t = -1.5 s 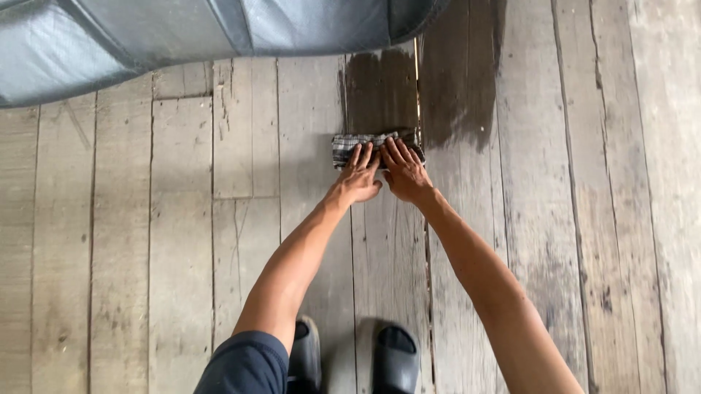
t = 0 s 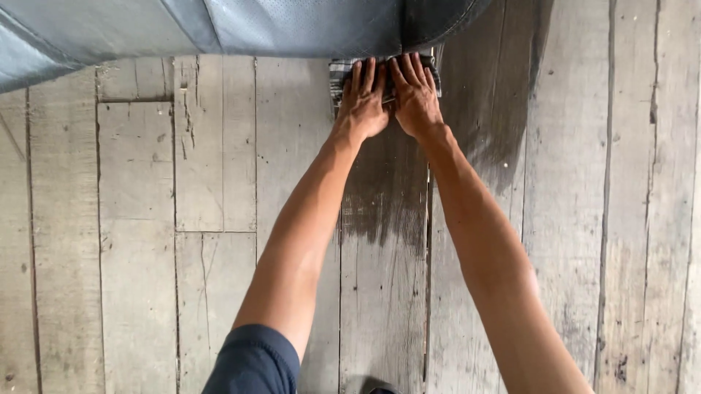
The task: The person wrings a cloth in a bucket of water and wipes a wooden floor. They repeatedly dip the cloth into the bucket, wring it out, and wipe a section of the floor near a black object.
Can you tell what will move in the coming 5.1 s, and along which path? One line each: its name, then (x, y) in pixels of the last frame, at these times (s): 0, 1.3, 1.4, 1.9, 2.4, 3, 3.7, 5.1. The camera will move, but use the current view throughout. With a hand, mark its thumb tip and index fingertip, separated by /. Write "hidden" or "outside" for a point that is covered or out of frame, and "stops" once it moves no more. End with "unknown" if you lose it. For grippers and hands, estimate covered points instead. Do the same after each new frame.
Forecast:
dark plaid cloth: (383, 79) (398, 250) (413, 239) (453, 208) (465, 96) (473, 133) (476, 288) (493, 222)
left hand: (386, 113)/(384, 68) (399, 263)/(395, 255) (410, 248)/(409, 234) (439, 253)/(447, 219) (456, 131)/(461, 94) (459, 177)/(469, 141) (453, 323)/(465, 291) (482, 255)/(489, 218)
right hand: (400, 92)/(393, 60) (418, 253)/(413, 251) (438, 233)/(430, 228) (450, 237)/(453, 208) (460, 123)/(467, 91) (468, 165)/(473, 133) (478, 324)/(478, 295) (489, 242)/(494, 211)

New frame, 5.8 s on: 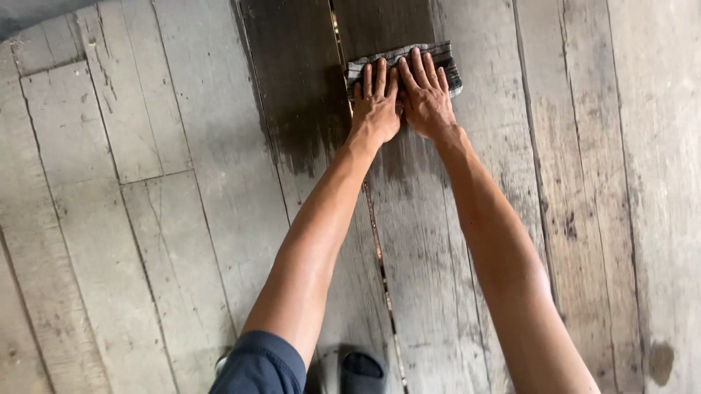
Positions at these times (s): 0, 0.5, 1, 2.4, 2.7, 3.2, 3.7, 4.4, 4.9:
dark plaid cloth: (401, 72) (407, 187) (382, 253) (300, 52) (318, 121) (345, 201) (350, 221) (329, 153) (312, 72)
left hand: (391, 111)/(393, 72) (395, 212)/(405, 185) (372, 260)/(375, 252) (291, 85)/(293, 47) (313, 157)/(314, 125) (328, 225)/(342, 206) (335, 233)/(338, 236) (331, 188)/(322, 155) (310, 107)/(309, 70)
right hand: (402, 91)/(402, 62) (408, 209)/(409, 179) (391, 254)/(387, 247) (327, 77)/(296, 47) (339, 147)/(316, 122) (364, 220)/(342, 207) (372, 221)/(353, 211) (345, 172)/(332, 145) (334, 97)/(316, 60)

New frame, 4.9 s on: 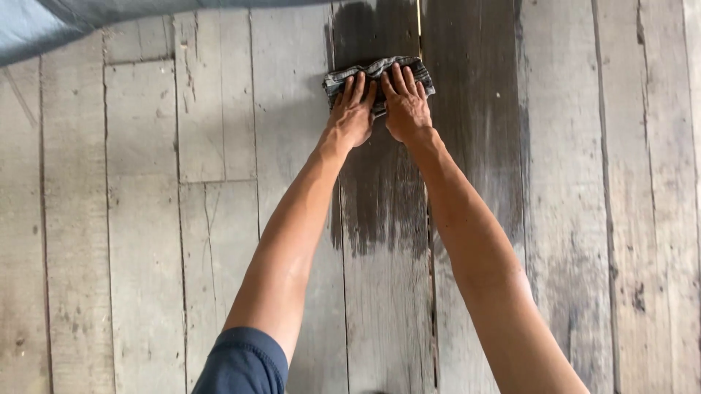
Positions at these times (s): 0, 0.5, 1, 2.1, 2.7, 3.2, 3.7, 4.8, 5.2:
dark plaid cloth: (378, 82) (382, 120) (398, 207) (388, 144) (381, 74) (385, 137) (403, 223) (421, 236) (413, 225)
left hand: (371, 114)/(376, 80) (376, 160)/(379, 128) (382, 243)/(391, 209) (378, 174)/(381, 138) (382, 101)/(376, 66) (388, 171)/(382, 139) (395, 252)/(398, 223) (401, 210)/(402, 201) (375, 229)/(388, 200)
right hand: (395, 108)/(384, 72) (394, 148)/(388, 118) (409, 235)/(403, 210) (397, 163)/(389, 133) (397, 96)/(382, 61) (406, 158)/(388, 128) (429, 247)/(407, 223) (472, 246)/(469, 238) (447, 232)/(450, 205)

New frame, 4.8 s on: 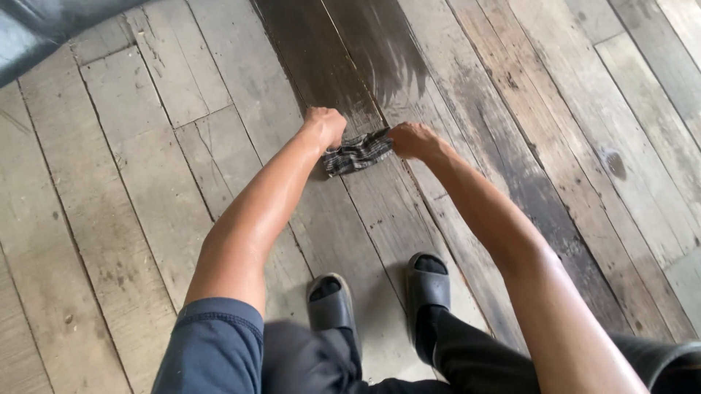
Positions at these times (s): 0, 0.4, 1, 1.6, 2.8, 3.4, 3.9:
dark plaid cloth: (357, 154) (349, 151) (347, 161) (347, 143) (344, 59) (362, 95) (387, 138)
left hand: (333, 137)/(333, 134) (323, 165)/(324, 142) (324, 169)/(323, 159) (319, 148)/(318, 139) (347, 79)/(351, 56) (372, 119)/(365, 93) (403, 172)/(390, 144)
right hand: (395, 144)/(392, 143) (375, 144)/(368, 125) (368, 150)/(368, 144) (367, 123)/(363, 110) (362, 72)/(346, 51) (381, 113)/(366, 87) (404, 155)/(393, 135)

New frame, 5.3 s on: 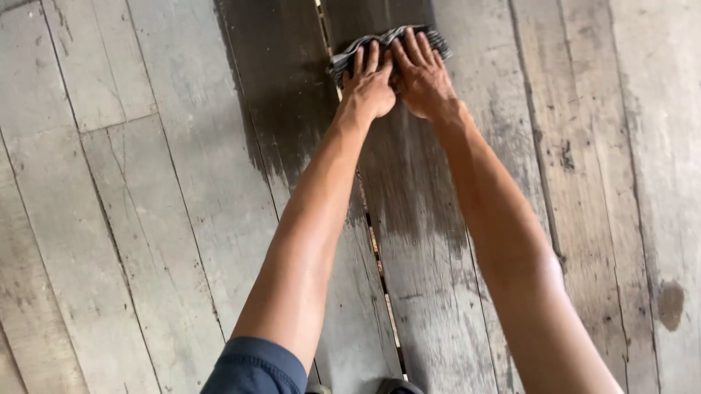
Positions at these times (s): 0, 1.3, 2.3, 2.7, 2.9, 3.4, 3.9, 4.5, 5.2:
dark plaid cloth: (389, 57) (406, 228) (411, 244) (416, 208) (413, 166) (398, 36) outside (385, 69) (393, 223)
left hand: (381, 88)/(388, 48) (405, 277)/(407, 230) (417, 284)/(416, 243) (417, 248)/(417, 207) (410, 203)/(411, 164) (387, 82)/(396, 31) (398, 19)/outside (388, 123)/(388, 70) (398, 268)/(394, 226)
right hand: (394, 71)/(393, 36) (409, 254)/(411, 221) (417, 267)/(416, 232) (425, 233)/(422, 197) (417, 195)/(418, 157) (408, 64)/(403, 19) outside (403, 104)/(392, 56) (405, 245)/(397, 220)

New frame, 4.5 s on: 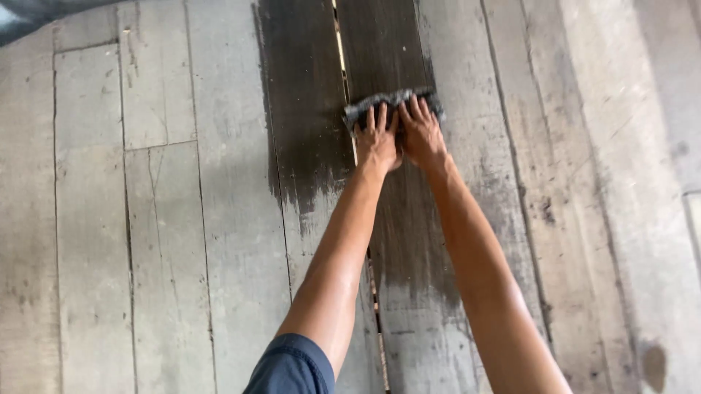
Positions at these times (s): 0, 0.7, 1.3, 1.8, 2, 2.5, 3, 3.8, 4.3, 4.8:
dark plaid cloth: (394, 112) (396, 238) (421, 236) (417, 171) (422, 172) (424, 257) (419, 239) (392, 130) (394, 191) (425, 275)
left hand: (395, 153)/(396, 112) (399, 283)/(396, 243) (418, 272)/(420, 239) (423, 210)/(418, 175) (432, 220)/(423, 179) (418, 308)/(421, 264) (415, 279)/(413, 240) (385, 166)/(390, 136) (385, 236)/(394, 204) (395, 287)/(400, 267)
right hand: (408, 140)/(400, 103) (406, 260)/(400, 236) (428, 255)/(425, 230) (425, 202)/(421, 163) (426, 204)/(426, 165) (429, 280)/(427, 257) (425, 265)/(420, 233) (394, 162)/(395, 124) (404, 222)/(400, 195) (419, 300)/(417, 271)

